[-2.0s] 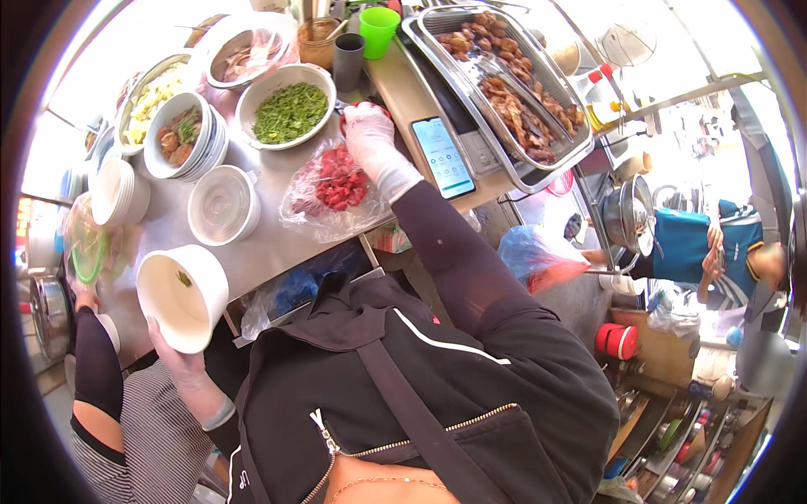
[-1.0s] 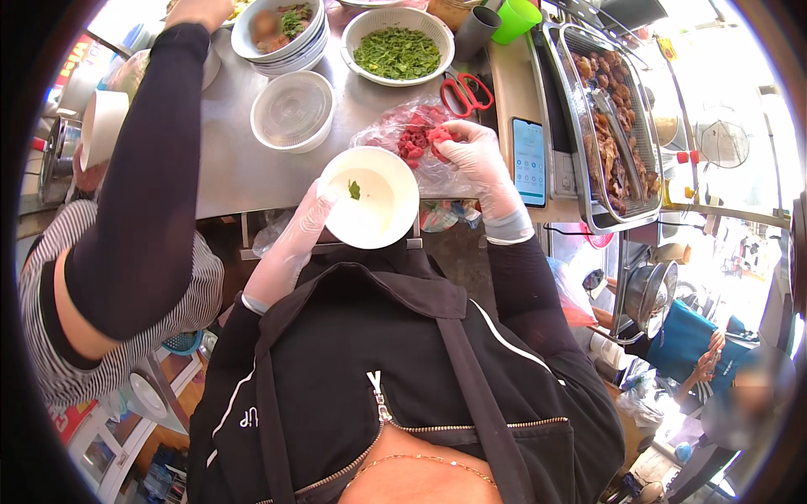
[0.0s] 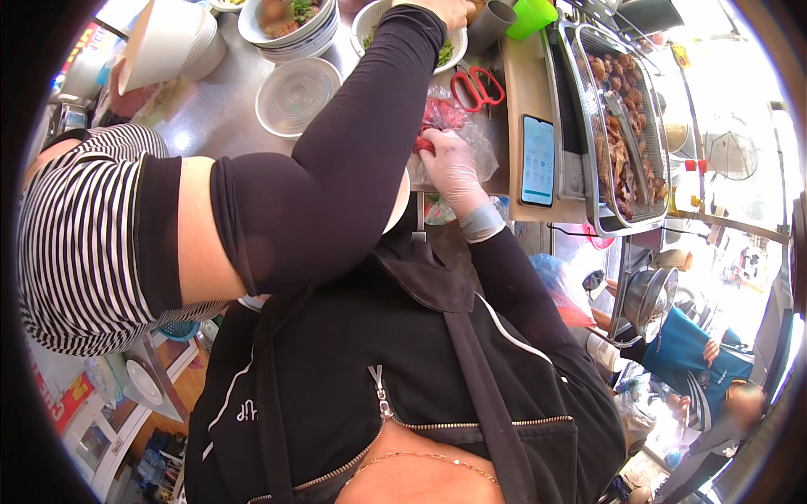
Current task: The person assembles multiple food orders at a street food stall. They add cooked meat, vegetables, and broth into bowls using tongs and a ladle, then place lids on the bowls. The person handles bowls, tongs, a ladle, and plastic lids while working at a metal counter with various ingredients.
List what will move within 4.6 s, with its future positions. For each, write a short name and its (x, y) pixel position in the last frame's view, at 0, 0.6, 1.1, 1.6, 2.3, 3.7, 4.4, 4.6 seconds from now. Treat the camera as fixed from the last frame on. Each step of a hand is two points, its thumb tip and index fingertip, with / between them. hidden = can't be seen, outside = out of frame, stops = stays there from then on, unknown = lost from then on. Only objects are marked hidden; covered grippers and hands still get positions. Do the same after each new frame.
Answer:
white paper bowl: (398, 195) (376, 182) (329, 231) (339, 221) (475, 193) (540, 150) (563, 147) (544, 142)
metal tongs: (627, 144) (627, 144) (627, 144) (627, 144) (641, 132) (652, 151) (634, 134) (667, 162)
raw beef slices: (369, 180) (367, 181) (328, 232) (344, 225) (484, 199) (536, 156) (567, 159) (552, 153)
grilled pork slices: hidden hidden hidden hidden hidden (614, 130) (546, 134) (529, 129)
left hand: (457, 5)/outside (347, 178)/(347, 160) (425, 17)/(415, 16) (307, 195)/(318, 179) (447, 167)/(457, 159) (517, 114)/(511, 112) (556, 112)/(541, 111) (529, 106)/(517, 102)
right hand: (425, 151)/(424, 138) (424, 172)/(415, 158) (456, 146)/(454, 133) (457, 159)/(456, 138) (664, 173)/(662, 162) (682, 183)/(677, 172) (680, 183)/(677, 160) (693, 200)/(692, 182)

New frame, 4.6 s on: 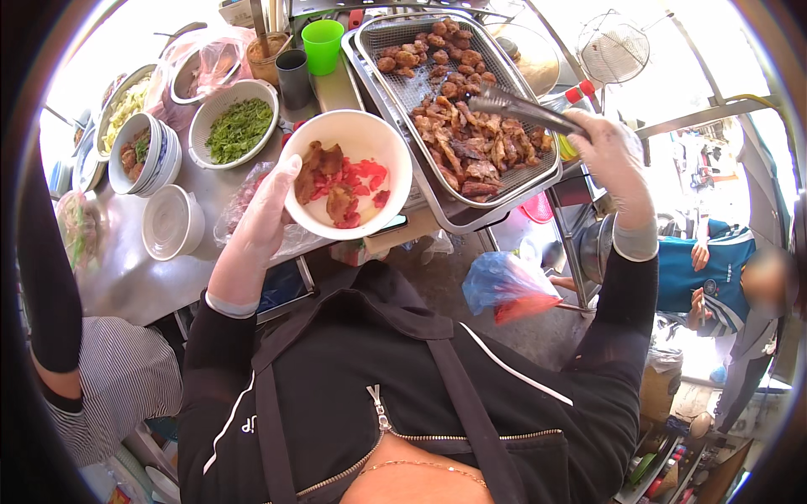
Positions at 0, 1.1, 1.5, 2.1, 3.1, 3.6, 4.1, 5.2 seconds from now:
white paper bowl: (345, 174) (354, 170) (365, 169) (351, 174) (357, 163) (333, 177) (327, 180) (113, 249)
metal tongs: (530, 111) (512, 114) (446, 152) (525, 94) (455, 132) (475, 66) (471, 48) hidden
raw beef slices: (359, 180) (367, 177) (361, 183) (351, 186) (353, 176) (333, 192) (322, 195) (122, 249)
grilled pork slices: (323, 171) (329, 170) (338, 166) (326, 172) (328, 162) (307, 180) (298, 179) (111, 260)
left hand: (296, 157)/(314, 147) (306, 158)/(321, 151) (326, 155)/(334, 138) (298, 164)/(312, 151) (314, 159)/(324, 140) (285, 182)/(300, 160) (285, 180)/(293, 156) (98, 291)/(105, 270)
right hand: (577, 137)/(570, 117) (565, 134)/(555, 122) (522, 161)/(507, 140) (561, 113)/(557, 97) (533, 141)/(516, 118) (525, 84)/(517, 67) (515, 77)/(505, 58) (244, 45)/(234, 38)

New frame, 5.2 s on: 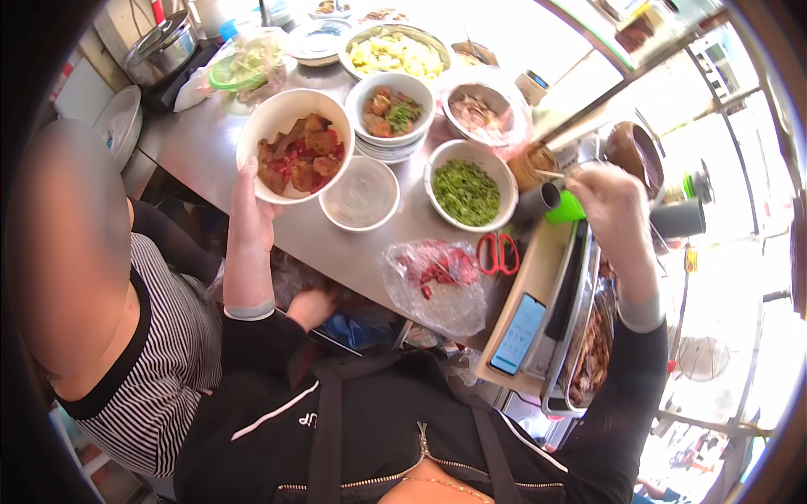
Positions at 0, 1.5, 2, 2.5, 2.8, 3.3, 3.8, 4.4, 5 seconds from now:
white paper bowl: (296, 146) (230, 187) (257, 162) (261, 147) (275, 149) (362, 180) (406, 192) (427, 204) (435, 197)
pale condiment spoon: (550, 174) (550, 174) (550, 174) (550, 174) (550, 174) (550, 174) (550, 174) (539, 167) (535, 156)
raw beef slices: (304, 157) (236, 197) (262, 172) (261, 154) (277, 157) (353, 186) hidden hidden hidden
grilled pork slices: (284, 151) (222, 199) (247, 168) (251, 150) (270, 143) (350, 161) hidden hidden hidden
handful of chopped herbs: hidden hidden hidden hidden (462, 186) (493, 161) (399, 192) (420, 201) (429, 195)
left hand: (247, 158)/(264, 147) (196, 203)/(214, 194) (226, 167)/(240, 165) (229, 144)/(243, 146) (233, 142)/(252, 140) (320, 159)/(338, 155) (381, 167)/(396, 161) (395, 180)/(406, 170) (407, 173)/(413, 162)
right hand: (577, 186)/(573, 167) (336, 57)/(336, 57) (405, 54)/(399, 54) (469, 160)/(471, 154) (455, 194)/(459, 182) (493, 163)/(495, 158) (425, 186)/(417, 169) (553, 164)/(554, 172) (539, 153)/(543, 152)

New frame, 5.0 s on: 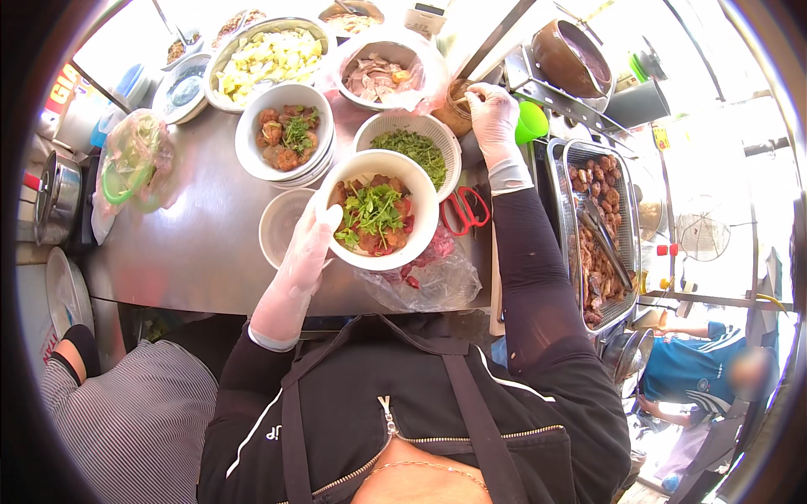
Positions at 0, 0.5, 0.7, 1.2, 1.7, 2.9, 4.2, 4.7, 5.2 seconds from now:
white paper bowl: (378, 209) (390, 185) (397, 172) (412, 153) (412, 144) (192, 286) (213, 260) (173, 205) (167, 134)
pale condiment spoon: (464, 100) (475, 108) (483, 109) (488, 110) (466, 130) (480, 111) stops
handful of chopped herbs: (372, 210) (383, 190) (389, 176) (407, 155) (407, 148) (197, 290) (219, 268) (179, 210) (171, 134)
left hand: (337, 207)/(338, 179) (352, 181)/(355, 158) (358, 168)/(361, 147) (382, 144)/(377, 129) (386, 138)/(379, 124) (162, 320)/(173, 294) (168, 286)/(193, 249) (127, 235)/(157, 197) (128, 153)/(149, 132)
right hand: (467, 93)/(470, 91) (493, 106)/(497, 106) (503, 114)/(508, 113) (516, 121)/(519, 120) (512, 144)/(513, 141) (396, 255)/(387, 248) (364, 327)/(362, 308) (396, 306)/(390, 289) (353, 1)/outside

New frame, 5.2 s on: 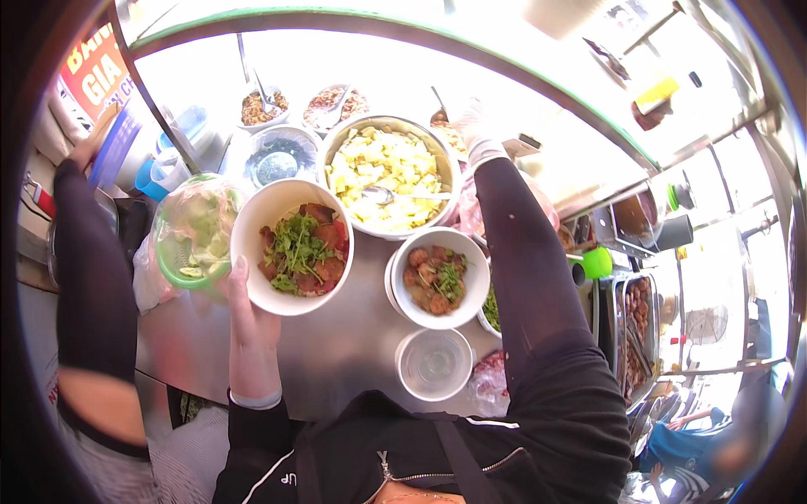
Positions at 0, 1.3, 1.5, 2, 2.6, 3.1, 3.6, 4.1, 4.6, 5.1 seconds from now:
white paper bowl: (291, 247) (355, 205) (359, 200) (379, 180) (403, 148) (434, 140) (422, 141) (546, 282) (585, 482) outside
metal topping spoon: (439, 102) (461, 135) (456, 143) (455, 157) (468, 133) (478, 130) hidden hidden hidden hidden
handful of chopped herbs: (298, 248) (357, 214) (362, 207) (379, 188) (403, 148) (421, 142) (405, 149) (551, 380) (594, 471) outside
left hand: (238, 261)/(255, 230) (308, 200)/(318, 190) (315, 193)/(324, 185) (342, 173)/(352, 171) (388, 127)/(378, 135) (421, 120)/(418, 123) (399, 130)/(392, 128) (561, 299)/(556, 273) (603, 482)/(597, 467) (616, 502)/(610, 500)
right hand: (455, 112)/(458, 111) (476, 135)/(472, 132) (471, 141)/(469, 139) (476, 152)/(467, 149) (505, 149)/(496, 149) (512, 143)/(505, 139) (517, 160)/(502, 159) (587, 397)/(601, 385) outside outside

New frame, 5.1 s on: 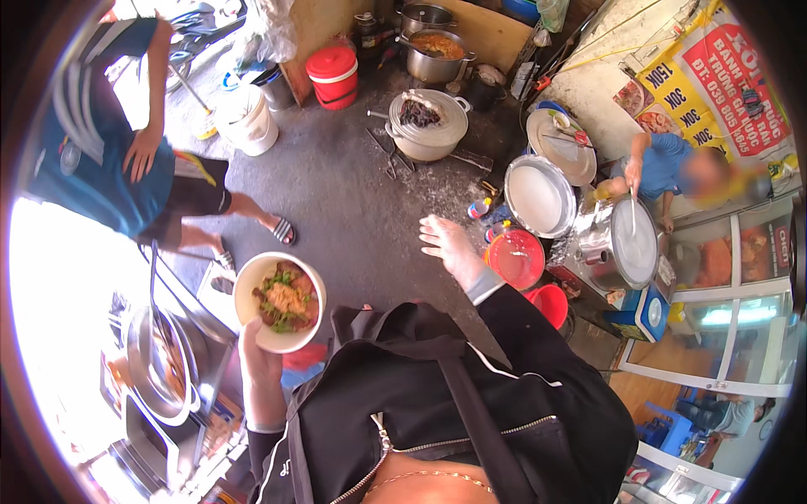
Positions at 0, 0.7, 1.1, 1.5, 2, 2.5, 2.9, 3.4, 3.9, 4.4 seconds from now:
white paper bowl: (280, 301) (274, 64) (310, 28) (351, 19) (398, 35) (406, 39) (418, 45) (426, 43) (426, 42) (420, 39)
long metal ladle: (420, 45) (420, 45) (420, 45) (422, 45) (425, 28) (428, 18) (429, 6) (425, 12) (429, 15) (438, 15)
handful of chopped herbs: (275, 309) (274, 61) (312, 26) (351, 18) (394, 33) (402, 38) (412, 44) hidden hidden hidden
left hand: (256, 320)/(261, 296) (260, 58)/(269, 63) (299, 19)/(307, 25) (342, 11)/(350, 19) (391, 26)/(396, 31) (401, 30)/(401, 37) (413, 36)/(411, 44) (424, 34)/(421, 43) (420, 31)/(419, 42) (412, 29)/(414, 38)
right hand: (431, 215)/(422, 222) (390, 61)/(389, 74) (409, 57)/(408, 68) (411, 61)/(411, 61) (411, 47)/(412, 49) (414, 33)/(417, 40) (415, 12)/(420, 24) (405, 21)/(417, 30) (410, 29)/(425, 25) (412, 29)/(429, 31)

